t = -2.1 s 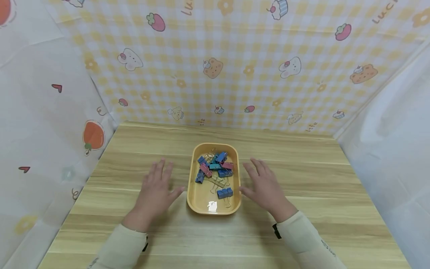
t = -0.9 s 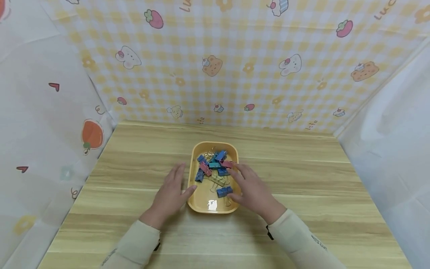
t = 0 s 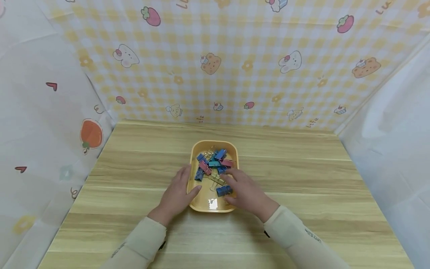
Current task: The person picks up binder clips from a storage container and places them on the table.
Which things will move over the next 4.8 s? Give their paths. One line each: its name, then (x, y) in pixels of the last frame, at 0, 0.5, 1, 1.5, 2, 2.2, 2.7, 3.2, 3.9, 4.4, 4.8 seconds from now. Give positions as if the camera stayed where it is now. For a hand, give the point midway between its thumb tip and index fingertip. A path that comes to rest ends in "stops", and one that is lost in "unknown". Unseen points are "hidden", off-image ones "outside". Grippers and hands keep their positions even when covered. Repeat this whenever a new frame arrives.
right hand: (220, 189) (216, 192) (215, 194) (215, 195) (215, 196) (215, 196) (215, 194) (214, 193) stops

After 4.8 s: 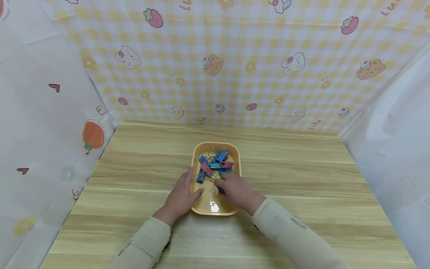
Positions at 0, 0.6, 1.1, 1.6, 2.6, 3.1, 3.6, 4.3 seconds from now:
blue binder clip: (222, 190) (228, 181) (236, 172) (243, 170) (252, 173) (252, 176) (249, 178) (245, 181)
right hand: (215, 192) (223, 183) (229, 172) (237, 172) (248, 174) (248, 177) (245, 180) (241, 183)

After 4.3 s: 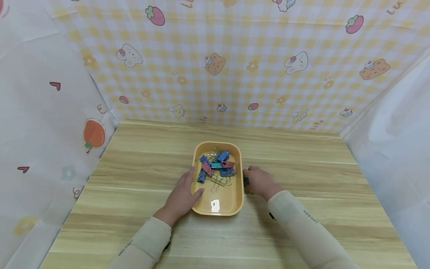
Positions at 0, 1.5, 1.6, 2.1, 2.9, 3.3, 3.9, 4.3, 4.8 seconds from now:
right hand: (243, 183) (242, 183) (242, 182) (243, 182) (242, 179) (244, 176) (244, 170) (243, 169) (240, 168)

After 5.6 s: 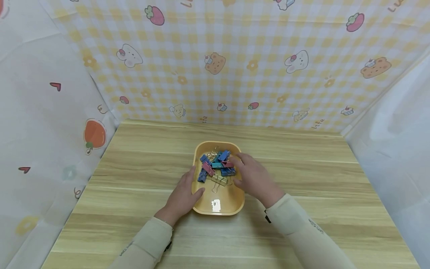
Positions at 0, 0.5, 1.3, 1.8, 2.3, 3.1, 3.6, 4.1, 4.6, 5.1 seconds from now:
right hand: (229, 169) (222, 174) (217, 181) (213, 183) (213, 182) (211, 183) (208, 178) (209, 179) (207, 178) (204, 177)

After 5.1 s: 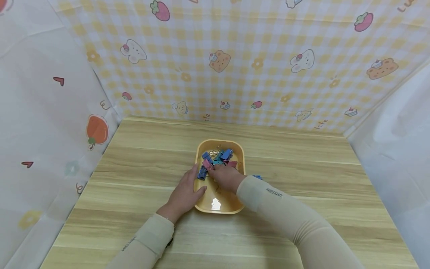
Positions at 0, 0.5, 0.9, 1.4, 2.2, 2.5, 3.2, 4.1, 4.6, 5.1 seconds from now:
yellow binder clip: hidden hidden hidden hidden hidden hidden hidden (252, 168) (259, 170) (264, 172)
right hand: (206, 176) (208, 178) (210, 181) (213, 178) (222, 172) (225, 171) (234, 170) (250, 168) (257, 170) (263, 171)

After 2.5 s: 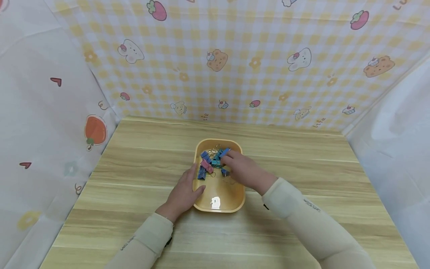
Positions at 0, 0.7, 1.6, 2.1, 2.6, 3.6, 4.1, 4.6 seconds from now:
yellow binder clip: hidden hidden (250, 167) (256, 168) (262, 170) (269, 175) (270, 178) (269, 180)
right hand: (224, 170) (233, 169) (248, 167) (255, 168) (261, 169) (270, 175) (271, 178) (267, 181)

